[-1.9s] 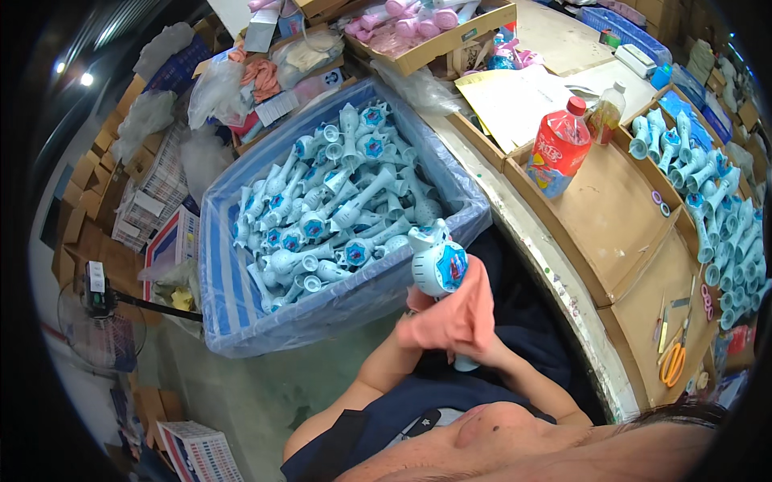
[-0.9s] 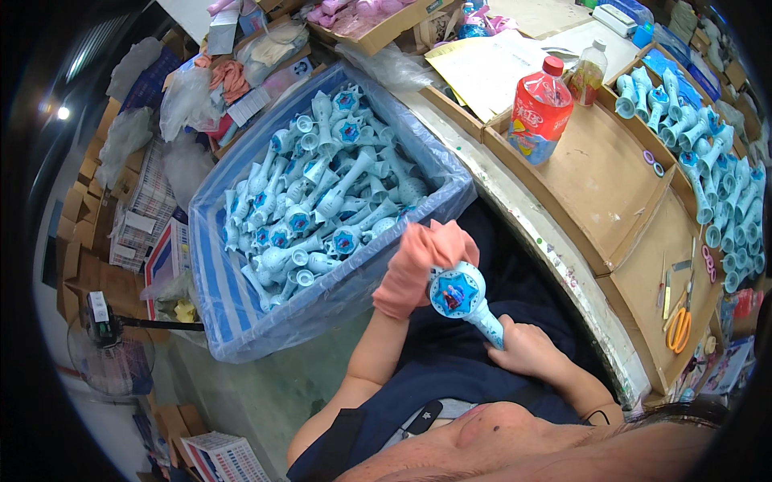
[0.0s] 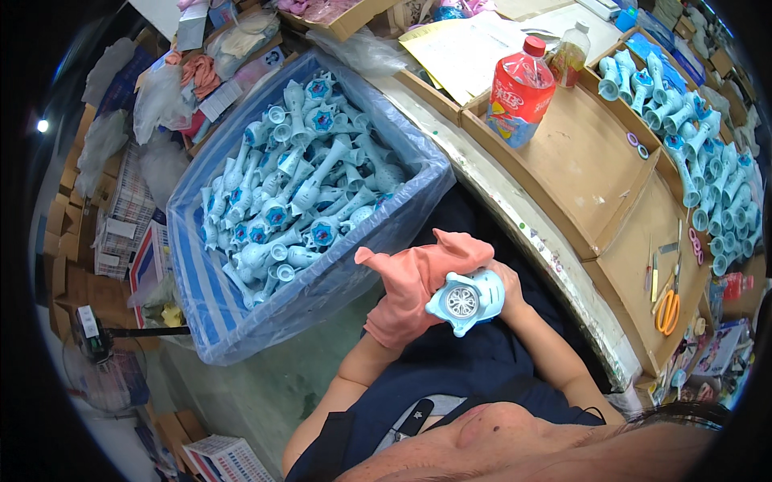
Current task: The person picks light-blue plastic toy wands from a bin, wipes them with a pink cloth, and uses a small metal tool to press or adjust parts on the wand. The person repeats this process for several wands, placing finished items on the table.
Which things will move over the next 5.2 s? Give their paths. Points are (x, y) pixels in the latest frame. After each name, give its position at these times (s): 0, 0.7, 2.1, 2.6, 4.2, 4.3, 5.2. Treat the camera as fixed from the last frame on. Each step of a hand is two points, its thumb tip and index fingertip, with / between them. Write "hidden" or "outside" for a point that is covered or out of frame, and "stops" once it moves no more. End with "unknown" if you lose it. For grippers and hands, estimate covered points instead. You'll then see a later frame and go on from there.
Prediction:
light-blue crowned toy wand: (478, 298) (437, 274) (506, 255) (503, 266) (517, 254) (517, 254) (530, 253)
pink cloth: (413, 281) (373, 256) (468, 319) (483, 333) (471, 301) (472, 300) (473, 281)
left hand: (456, 282)/(493, 262) (343, 225)/(389, 227) (483, 309)/(493, 296) (456, 309)/(506, 299) (495, 269)/(519, 276) (497, 274)/(516, 276) (510, 265)/(510, 258)
right hand: (471, 280)/(479, 273) (476, 310)/(491, 284) (545, 185)/(534, 173) (555, 200)/(535, 181) (563, 223)/(521, 201) (563, 225)/(522, 201) (567, 223)/(543, 208)

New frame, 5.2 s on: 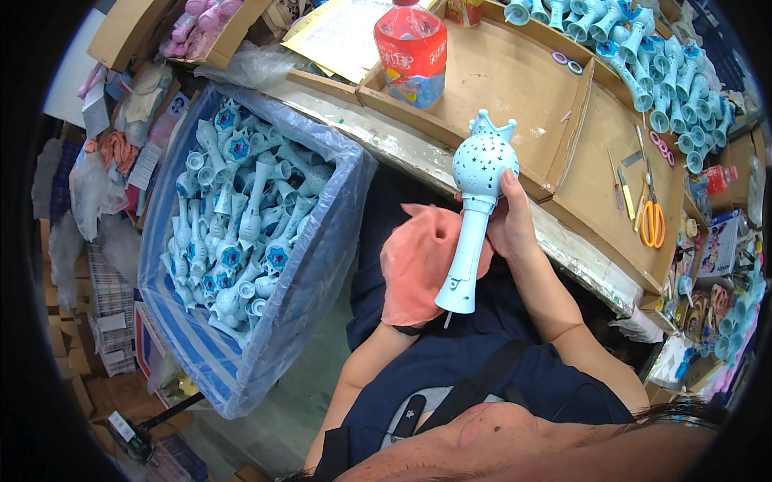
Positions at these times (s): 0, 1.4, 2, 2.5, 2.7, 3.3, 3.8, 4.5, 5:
light-blue crowned toy wand: (475, 214) (460, 226) (469, 222) (482, 209) (480, 207) (520, 208) (511, 207) stops
pink cloth: (425, 263) (424, 289) (431, 289) (461, 259) (459, 258) (491, 254) (477, 254) (467, 260) (471, 256)
small blade with pale yellow handle: (626, 194) (626, 194) (626, 194) (626, 194) (626, 194) (626, 194) (644, 184) (521, 250) (508, 279)
left hand: (457, 234)/(456, 226) (447, 249)/(471, 233) (458, 261)/(480, 269) (491, 256)/(490, 254) (492, 261)/(490, 257) (520, 255)/(520, 269) (494, 227)/(509, 261) (503, 238)/(518, 248) (505, 236)/(515, 247)
right hand: (505, 170)/(477, 160) (476, 186)/(464, 170) (513, 177)/(458, 165) (536, 231)/(533, 217) (598, 249)/(596, 240) (624, 197)/(630, 196) (632, 200)/(634, 192) (509, 271)/(519, 267) (507, 276)/(518, 274)

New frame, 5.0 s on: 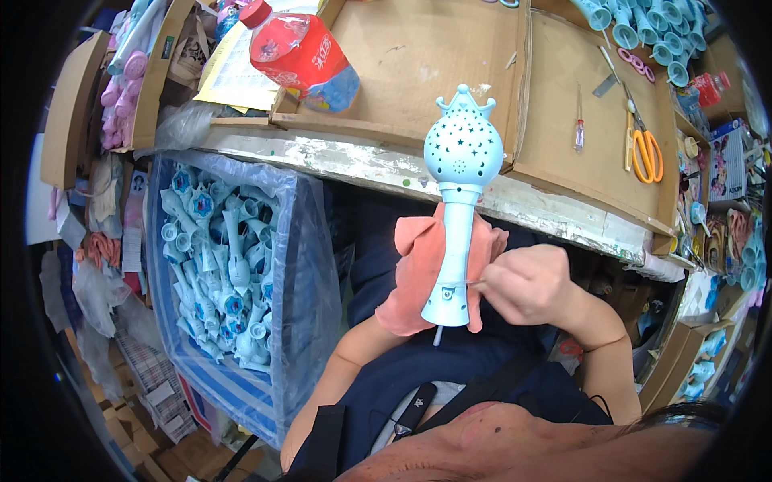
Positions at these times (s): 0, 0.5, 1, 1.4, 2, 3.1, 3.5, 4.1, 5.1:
small blade with pale yellow handle: (475, 283) (474, 273) (476, 251) (470, 285) (478, 269) (475, 249) (467, 271) (473, 273) (473, 279)
left hand: (461, 235)/(479, 241) (450, 229)/(475, 246) (454, 232)/(473, 247) (453, 221)/(469, 246) (448, 220)/(477, 235) (442, 214)/(465, 247) (429, 215)/(466, 236) (440, 216)/(469, 241) (461, 255)/(471, 254)

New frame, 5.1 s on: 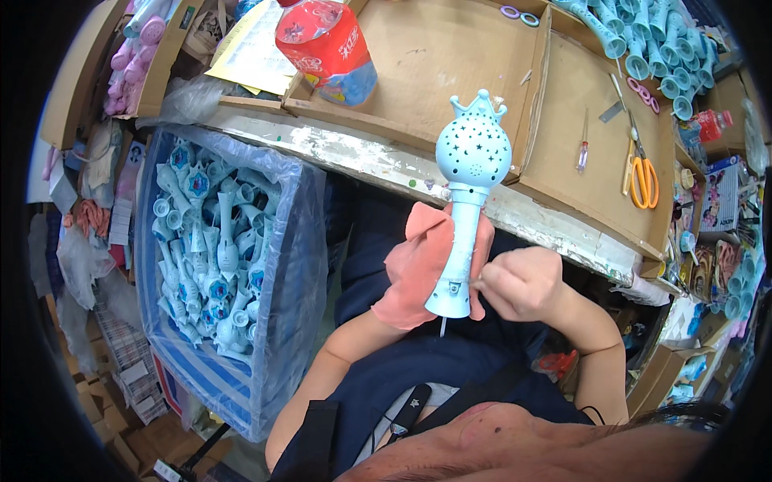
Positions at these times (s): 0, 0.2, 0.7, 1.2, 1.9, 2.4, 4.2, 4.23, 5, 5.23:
small blade with pale yellow handle: (474, 283) (482, 261) (480, 269) (471, 280) (489, 254) (474, 263) (479, 251) (479, 263) (474, 272) (472, 268)
left hand: (464, 258)/(472, 259) (469, 259)/(479, 257) (456, 227)/(471, 254) (456, 230)/(473, 248) (451, 222)/(477, 241) (454, 221)/(465, 246) (457, 224)/(471, 247) (456, 224)/(471, 248) (451, 220)/(475, 247) (445, 219)/(481, 235)
right hand: (476, 275)/(488, 274) (480, 268)/(491, 265) (480, 262)/(489, 259) (477, 269)/(488, 267) (490, 256)/(500, 253) (476, 264)/(488, 262) (478, 266)/(490, 261) (480, 262)/(492, 257) (479, 262)/(491, 257) (475, 270)/(489, 263)

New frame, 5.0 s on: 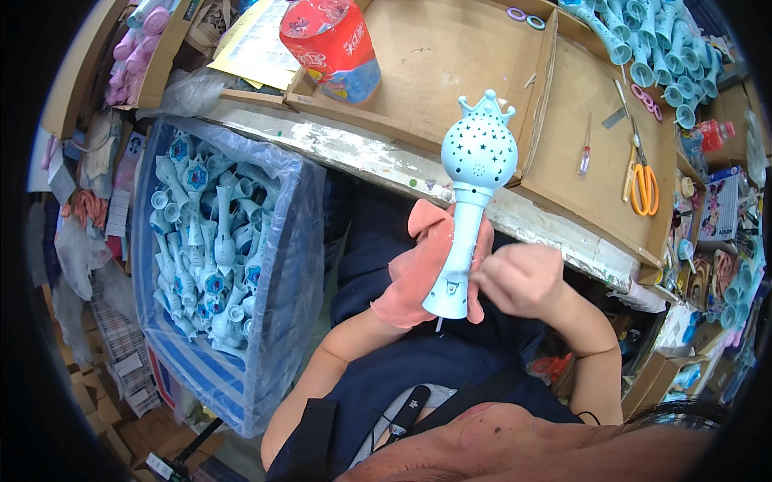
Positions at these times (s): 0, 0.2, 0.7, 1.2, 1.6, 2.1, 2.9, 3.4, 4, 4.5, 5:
small blade with pale yellow handle: (473, 274) (471, 270) (470, 269) (480, 268) (478, 249) (474, 281) (495, 237) (464, 275) (465, 271) (469, 270) (460, 288)
left hand: (452, 221)/(475, 249) (445, 220)/(481, 237) (448, 222)/(480, 240) (470, 248)/(473, 262) (446, 219)/(476, 247) (443, 222)/(474, 236) (443, 220)/(476, 245) (446, 217)/(472, 229) (450, 216)/(466, 240) (440, 233)/(470, 233) (454, 237)/(467, 250)
right hand: (478, 264)/(490, 259) (474, 272)/(488, 266) (475, 270)/(488, 267) (479, 265)/(492, 261) (482, 255)/(496, 252) (473, 274)/(486, 268) (492, 241)/(503, 238) (479, 277)/(472, 268) (479, 278)/(473, 269) (481, 271)/(479, 263) (476, 287)/(468, 282)

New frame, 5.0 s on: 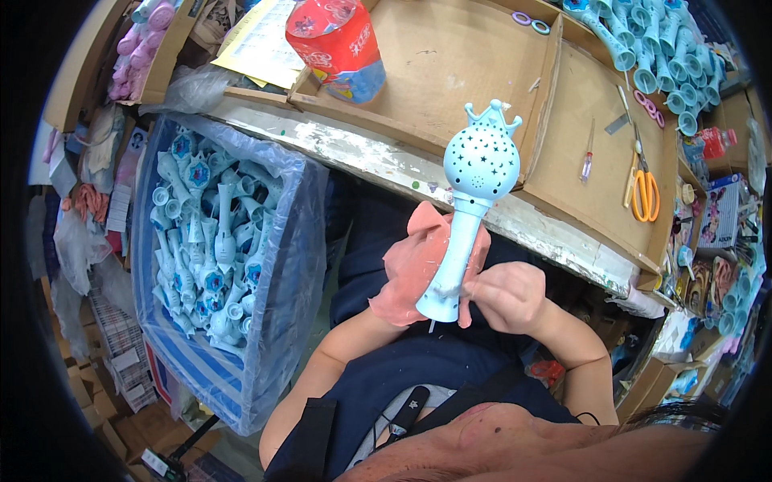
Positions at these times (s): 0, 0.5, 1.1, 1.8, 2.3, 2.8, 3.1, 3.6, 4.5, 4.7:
light-blue crowned toy wand: (469, 212) (467, 213) (466, 214) (465, 222) (473, 223) (498, 298) (537, 312) (519, 260) (444, 235) (516, 243)
pink cloth: (423, 263) (424, 257) (423, 261) (441, 251) (463, 253) (516, 292) (555, 304) (487, 293) (371, 303) (385, 313)
small blade with pale yellow handle: (461, 290) (454, 284) (465, 279) (631, 321) (622, 339) (625, 343) (615, 371) (605, 258) stops
left hand: (456, 240)/(469, 253) (444, 229)/(473, 240) (442, 236)/(468, 262) (445, 219)/(470, 239) (457, 231)/(500, 239) (509, 310)/(518, 293) (549, 322)/(555, 307) (534, 282)/(534, 273) (427, 318)/(431, 299) (390, 302)/(399, 289)
right hand: (476, 290)/(468, 285) (471, 283)/(464, 275) (475, 283)/(471, 273) (641, 320)/(631, 319) (616, 338)/(616, 335) (618, 344)/(628, 339) (607, 373)/(618, 368) (573, 274)/(592, 260) (439, 345)/(446, 304) (468, 357)/(477, 307)

